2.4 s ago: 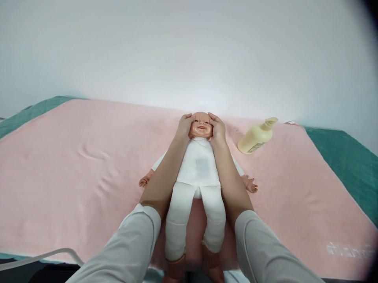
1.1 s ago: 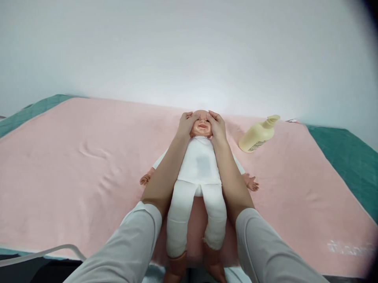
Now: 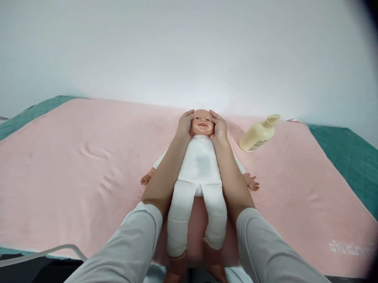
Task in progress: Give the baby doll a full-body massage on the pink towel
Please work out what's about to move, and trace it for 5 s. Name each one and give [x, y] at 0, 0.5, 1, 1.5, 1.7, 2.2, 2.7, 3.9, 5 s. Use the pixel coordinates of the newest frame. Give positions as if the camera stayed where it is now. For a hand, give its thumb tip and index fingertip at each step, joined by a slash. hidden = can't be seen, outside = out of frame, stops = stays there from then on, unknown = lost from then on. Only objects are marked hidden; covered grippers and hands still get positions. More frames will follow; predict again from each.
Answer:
right hand: [210, 115]/[209, 111] [212, 115]/[210, 111] [215, 117]/[206, 119] [203, 133]/[215, 119] [203, 132]/[213, 119] [203, 130]/[212, 119] [209, 128]/[213, 118] [203, 130]/[212, 119] [206, 129]/[213, 118]

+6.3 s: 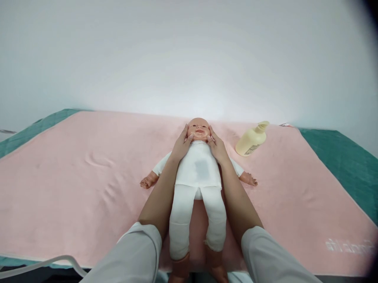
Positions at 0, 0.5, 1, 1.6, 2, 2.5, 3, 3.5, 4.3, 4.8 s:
left hand: [193, 134]/[187, 124] [196, 135]/[187, 124] [199, 138]/[188, 125] [196, 135]/[188, 124] [194, 133]/[188, 124] [200, 139]/[189, 125] [198, 139]/[188, 125] [196, 135]/[188, 125] [195, 133]/[188, 124] [199, 138]/[188, 124]
right hand: [208, 134]/[210, 125] [204, 136]/[210, 126] [201, 138]/[209, 126] [205, 135]/[209, 125] [208, 135]/[210, 125] [201, 139]/[209, 126] [202, 138]/[209, 126] [205, 136]/[209, 125] [208, 134]/[209, 124] [200, 139]/[209, 126]

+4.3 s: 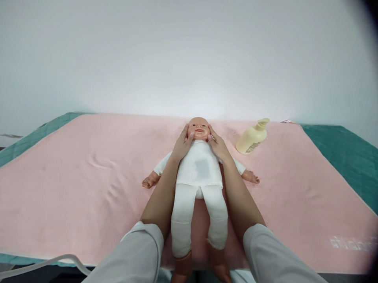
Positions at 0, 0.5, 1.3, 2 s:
right hand: [208, 133]/[209, 123] [200, 138]/[209, 125] [206, 134]/[209, 125] [204, 135]/[209, 125]

